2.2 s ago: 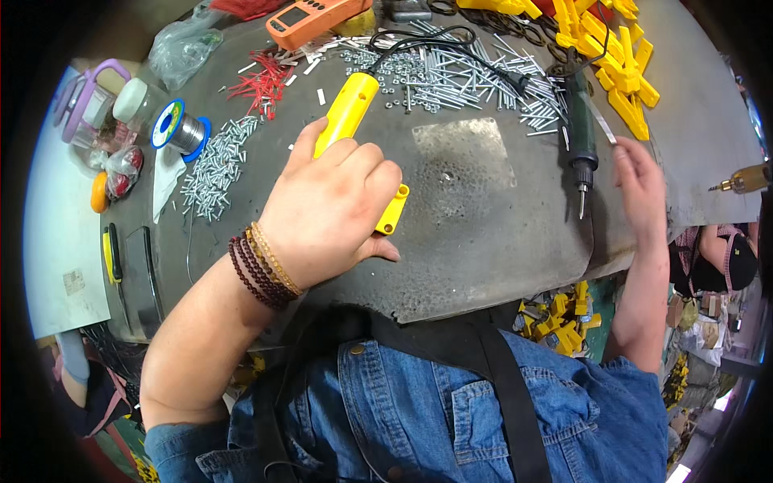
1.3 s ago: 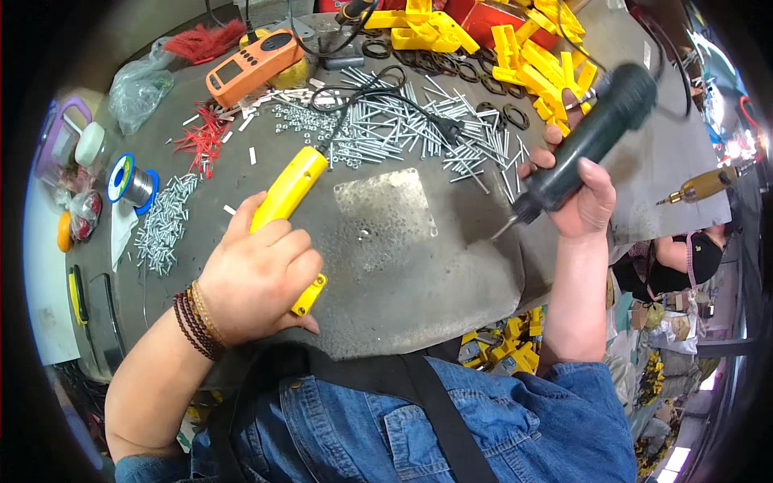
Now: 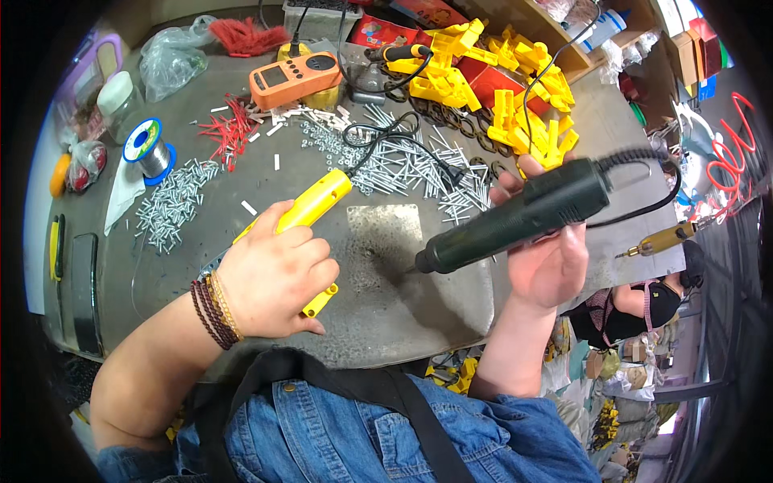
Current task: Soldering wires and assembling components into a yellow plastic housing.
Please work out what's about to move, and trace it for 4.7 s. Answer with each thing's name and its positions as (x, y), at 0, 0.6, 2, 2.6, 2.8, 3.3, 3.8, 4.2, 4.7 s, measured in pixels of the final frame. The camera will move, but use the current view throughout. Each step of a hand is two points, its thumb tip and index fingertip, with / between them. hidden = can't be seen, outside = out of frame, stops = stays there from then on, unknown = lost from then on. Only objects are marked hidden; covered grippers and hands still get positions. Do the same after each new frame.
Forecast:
yellow pipe welding tool with metal plate: (287, 233) (281, 242) (284, 244) (274, 248) (279, 239) (336, 281) (332, 283) (337, 279) (320, 297)
dark green electric screwdriver: (517, 217) (516, 227) (407, 253) (585, 194) (560, 220) (552, 261) (514, 295) hidden hidden
small green and red screwdriver: (509, 231) (509, 231) (509, 231) (509, 231) (509, 231) hidden hidden hidden (544, 207)
left hand: (314, 329)/(319, 282) (311, 330)/(345, 256) (330, 295)/(345, 252) (275, 321)/(281, 238) (257, 303)/(250, 223) (312, 301)/(357, 300) (315, 300)/(365, 306) (329, 311)/(367, 305) (307, 358)/(318, 277)
right hand: (575, 232)/(563, 154) (612, 245)/(569, 148) (359, 342)/(351, 236) (628, 178)/(579, 148) (556, 204)/(565, 196) (560, 220)/(562, 219) (625, 233)/(597, 191) (551, 212)/(469, 132) (552, 227)/(548, 213)

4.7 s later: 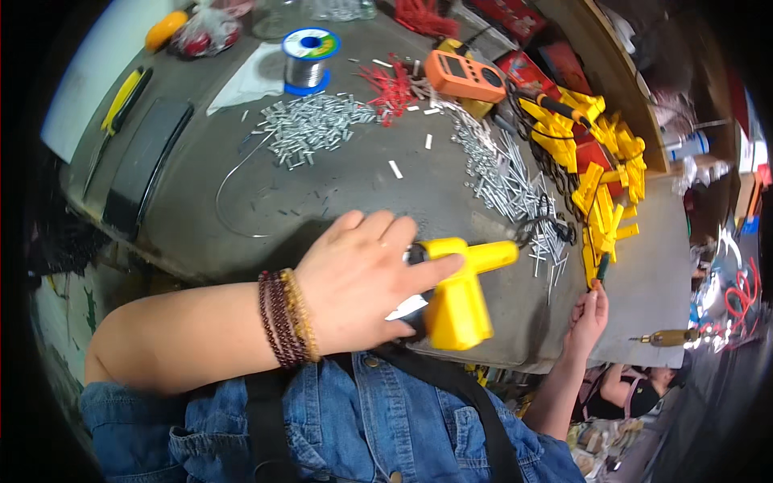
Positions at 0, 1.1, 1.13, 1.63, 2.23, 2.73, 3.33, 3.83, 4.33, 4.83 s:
yellow pipe welding tool with metal plate: (449, 278) (434, 276) stops
dark green electric screwdriver: hidden (606, 313) (604, 311) (593, 315) (594, 326) (595, 321) (608, 358) (610, 403) (583, 391) (655, 372)
small green and red screwdriver: (600, 273) (570, 270) stops
left hand: (400, 329)/(455, 260) (394, 260)/(405, 245) (392, 258)/(403, 243) (191, 82)/(188, 69) (349, 133)/(350, 120) (341, 131)/(343, 119) (417, 351)/(433, 346) (399, 356)/(458, 314) (413, 298)/(455, 289) (398, 310)/(460, 281)
right hand: (598, 292)/(598, 279) (627, 319)/(621, 290) (627, 323)/(623, 289) (602, 337)/(600, 289) (597, 341)/(603, 288) (602, 337)/(607, 285) (622, 408)/(636, 333) (603, 464)/(626, 397) (541, 473)/(520, 392) (674, 432)/(663, 410)

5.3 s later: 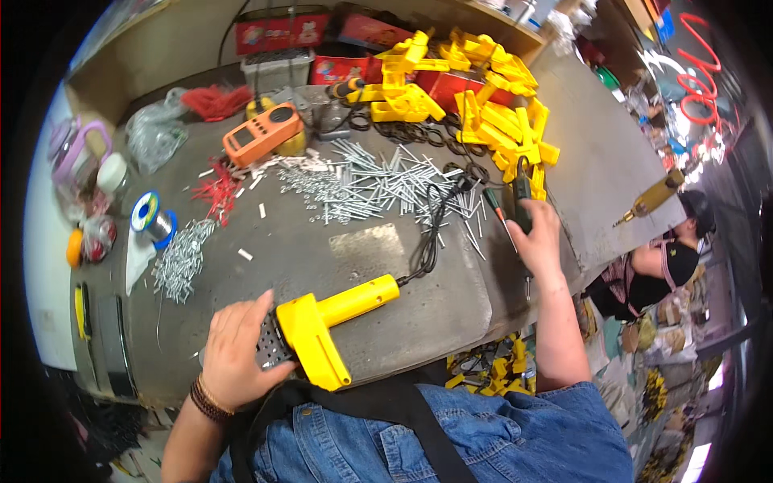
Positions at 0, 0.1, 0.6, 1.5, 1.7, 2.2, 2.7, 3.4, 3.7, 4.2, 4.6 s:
dark green electric screwdriver: (523, 205) (524, 222) (524, 222) (524, 222) (524, 222) (524, 222) (524, 222) (524, 222) (524, 222) (524, 222) (531, 226)
long silver screw: hidden hidden hidden (326, 275) (333, 274) (329, 287) (325, 300) (313, 301) (315, 303) hidden hidden
long silver screw: hidden hidden hidden (397, 334) (381, 313) (354, 321) (345, 325) (332, 331) (326, 334) (325, 334) hidden
left hand: (287, 366)/(272, 295) (284, 367)/(271, 299) (275, 351)/(270, 308) (326, 284)/(325, 260) (327, 286)/(337, 260) (319, 295)/(323, 278) (294, 366)/(285, 299) (278, 358)/(271, 307) (279, 356)/(274, 311) (281, 355)/(279, 309) (287, 359)/(285, 313)
right hand: (512, 224)/(524, 210) (491, 244)/(498, 237) (490, 246)/(496, 245) (401, 339)/(403, 331) (402, 334)/(403, 322) (383, 331)/(382, 320) (379, 337)/(359, 322) (350, 333)/(325, 312) (351, 337)/(321, 305) (349, 338)/(317, 304) (521, 234)/(533, 211)

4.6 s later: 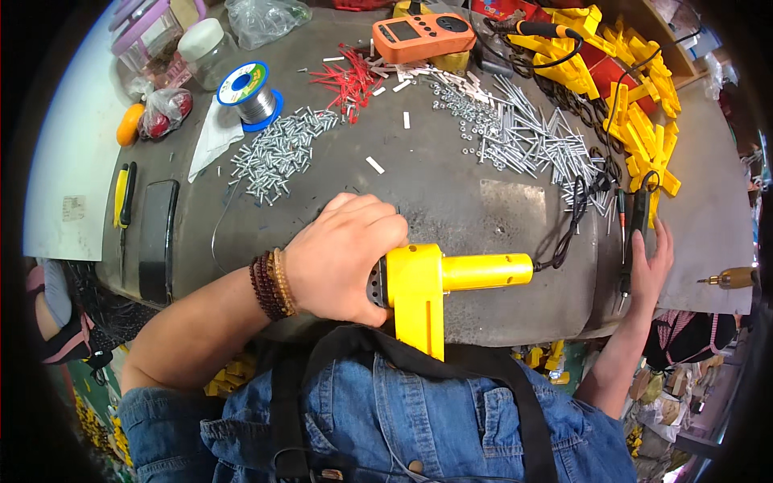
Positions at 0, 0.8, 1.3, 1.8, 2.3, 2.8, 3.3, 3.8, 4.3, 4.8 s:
dark green electric screwdriver: (635, 239) (589, 274) (570, 281) (563, 283) (557, 287) (551, 285) (557, 284) stops
left hand: (378, 304)/(397, 252) (371, 300)/(389, 248) (369, 301)/(387, 249) (368, 302)/(387, 248) (371, 307)/(391, 249) (442, 151)/(443, 143) (343, 282)/(339, 275) (357, 299)/(346, 294) (364, 303)/(350, 288) (368, 304)/(353, 295)
right hand: (628, 243)/(645, 226) (651, 279)/(629, 234) (617, 283)/(610, 249) (612, 302)/(608, 260) (605, 315)/(606, 257) (601, 308)/(599, 250) (608, 311)/(602, 254) (608, 304)/(599, 261) (606, 308)/(599, 264) (606, 310)/(600, 267)

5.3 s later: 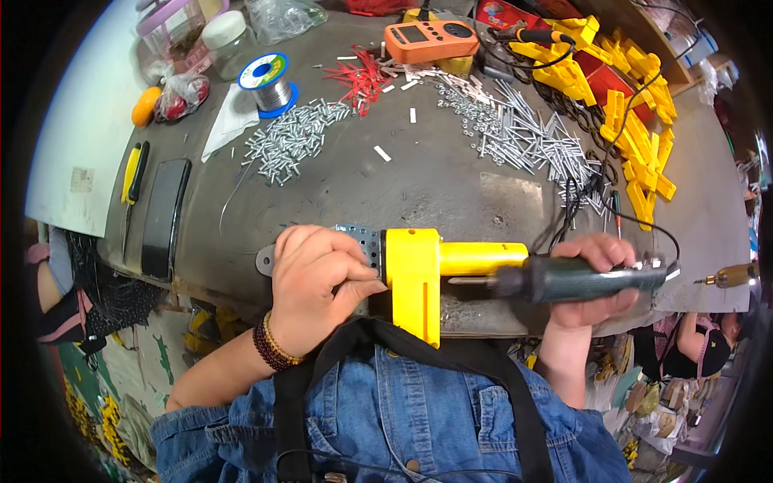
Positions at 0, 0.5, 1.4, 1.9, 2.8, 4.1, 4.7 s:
dark green electric screwdriver: (577, 279) (575, 241) (568, 232) (559, 225) (549, 214) (569, 215) (567, 217)
small silver nut: hidden hidden hidden hidden hidden (369, 200) (381, 238)
left hand: (374, 290)/(363, 283) (381, 296)/(361, 244) (383, 295)/(364, 228) (367, 296)/(386, 228) (368, 296)/(389, 240) (364, 199)/(365, 192) (365, 242)/(361, 235)
right hand: (633, 307)/(637, 256) (622, 251)/(616, 206) (617, 243)/(608, 208) (608, 226)/(596, 193) (596, 220)/(590, 188) (611, 223)/(594, 172) (620, 226)/(600, 182)

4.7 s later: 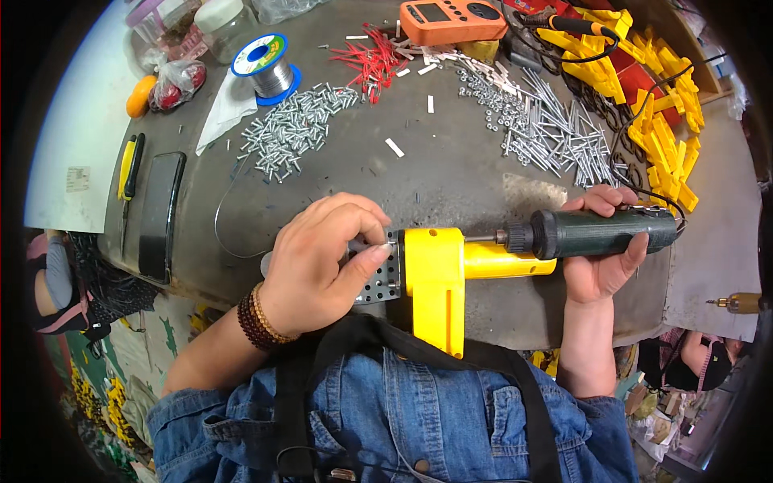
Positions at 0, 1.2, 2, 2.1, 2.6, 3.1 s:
yellow and black pliers: (130, 170) (130, 170) (126, 163) (83, 166) (301, 109) (333, 82)
small silver nut: (390, 245) (402, 231) hidden hidden hidden hidden
left hand: (373, 250)/(368, 242) (380, 248)/(382, 240) (137, 167)/(127, 168) (80, 169)/(92, 164) (339, 83)/(381, 66) (414, 63)/(386, 15)
right hand: (649, 250)/(633, 197) (646, 251)/(636, 199) (634, 234)/(622, 185) (630, 232)/(617, 184) (633, 240)/(619, 187) (626, 249)/(619, 198)

